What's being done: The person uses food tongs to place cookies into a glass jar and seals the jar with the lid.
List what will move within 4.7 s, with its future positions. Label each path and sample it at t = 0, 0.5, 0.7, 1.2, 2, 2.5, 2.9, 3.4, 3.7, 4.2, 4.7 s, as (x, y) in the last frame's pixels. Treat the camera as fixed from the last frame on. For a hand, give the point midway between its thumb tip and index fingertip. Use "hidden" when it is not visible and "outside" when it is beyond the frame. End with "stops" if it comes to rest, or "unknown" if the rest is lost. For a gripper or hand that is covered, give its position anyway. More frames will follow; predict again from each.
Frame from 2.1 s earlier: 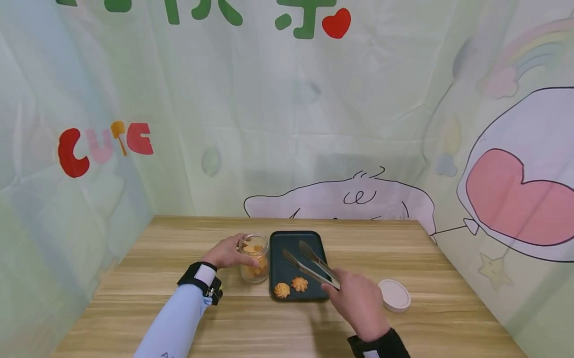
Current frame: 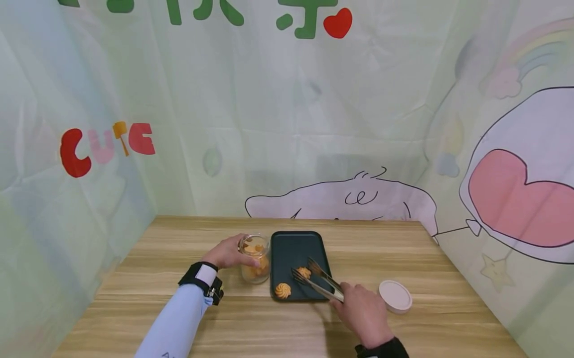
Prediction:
metal food tongs: (321, 281) (319, 279) (318, 276) (318, 269) (315, 255) (311, 247) (299, 243) (284, 243) (280, 247) (286, 246) (299, 253)
orange swirl cookie: (303, 273) (302, 268) (303, 265) (303, 257) (298, 240) (292, 230) (279, 226) (262, 226) (257, 240) (254, 248) (254, 248)
right hand: (342, 298) (337, 292) (337, 289) (337, 282) (334, 271) (330, 262) (318, 257) (304, 257) (301, 259) (307, 259) (318, 265)

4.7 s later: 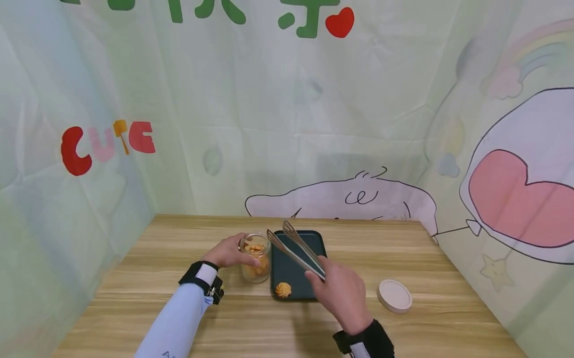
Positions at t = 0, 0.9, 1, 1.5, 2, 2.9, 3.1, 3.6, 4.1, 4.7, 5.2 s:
metal food tongs: (300, 253) (305, 287) (307, 286) (315, 282) (315, 278) (314, 258) (313, 256) (312, 253) (305, 247) (289, 242) (282, 250)
orange swirl cookie: (283, 289) (283, 289) (286, 288) (299, 274) (299, 267) (297, 244) (296, 243) (293, 239) (286, 231) (268, 227) (258, 248)
right hand: (319, 264) (326, 300) (328, 299) (335, 299) (334, 294) (331, 274) (330, 273) (328, 270) (323, 260) (308, 256) (304, 261)

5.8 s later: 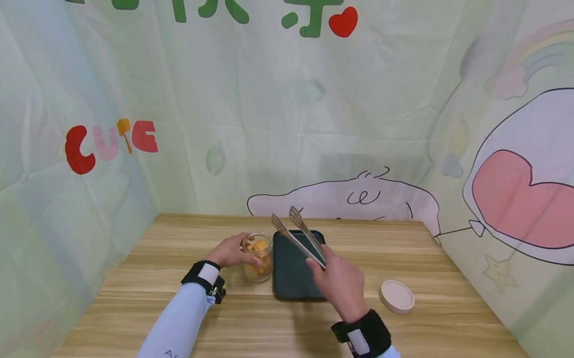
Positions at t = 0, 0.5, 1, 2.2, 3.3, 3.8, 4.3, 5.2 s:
metal food tongs: (303, 240) (306, 238) (326, 244) (345, 261) stops
glass cookie jar: (257, 258) (257, 258) (257, 258) (257, 258) (257, 258) (257, 258) (258, 259) (262, 269)
white round jar lid: (397, 296) (397, 296) (397, 296) (397, 296) (399, 295) (385, 278) (360, 268) (334, 272)
orange swirl cookie: (260, 247) (260, 247) (260, 247) (260, 247) (260, 247) (260, 247) (260, 247) (267, 258)
left hand: (264, 249) (264, 249) (265, 250) (267, 251) (266, 251) (266, 250) (267, 249) (274, 258)
right hand: (321, 252) (329, 252) (336, 253) (334, 274) (395, 291) (382, 274) (358, 261) (336, 264)

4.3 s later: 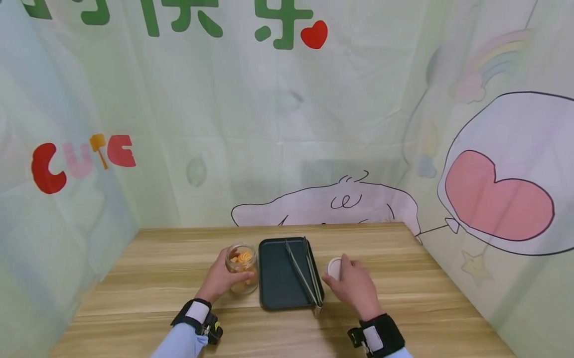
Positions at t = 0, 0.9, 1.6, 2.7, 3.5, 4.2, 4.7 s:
glass cookie jar: (242, 270) (247, 279) (268, 286) (282, 304) stops
white round jar lid: (341, 271) (315, 277) (298, 280) (291, 296) stops
orange swirl cookie: (244, 257) (251, 268) (274, 285) hidden hidden hidden hidden
left hand: (251, 258) (258, 267) (280, 283) (299, 303) stops
right hand: (341, 265) (319, 269) (300, 272) (293, 286) (289, 287) (293, 283) (290, 289)

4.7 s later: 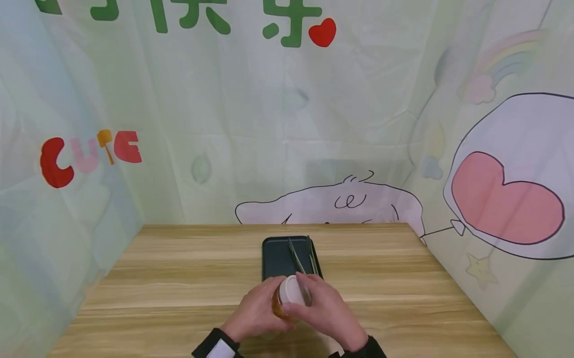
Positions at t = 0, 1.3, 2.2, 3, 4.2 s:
glass cookie jar: (284, 302) (285, 302) (285, 302) (285, 302) (270, 281)
white round jar lid: (294, 294) (294, 295) (295, 295) (293, 294) (275, 274)
left hand: (302, 302) (303, 302) (303, 302) (301, 302) (281, 279)
right hand: (294, 288) (295, 284) (294, 287) (292, 287) (299, 272)

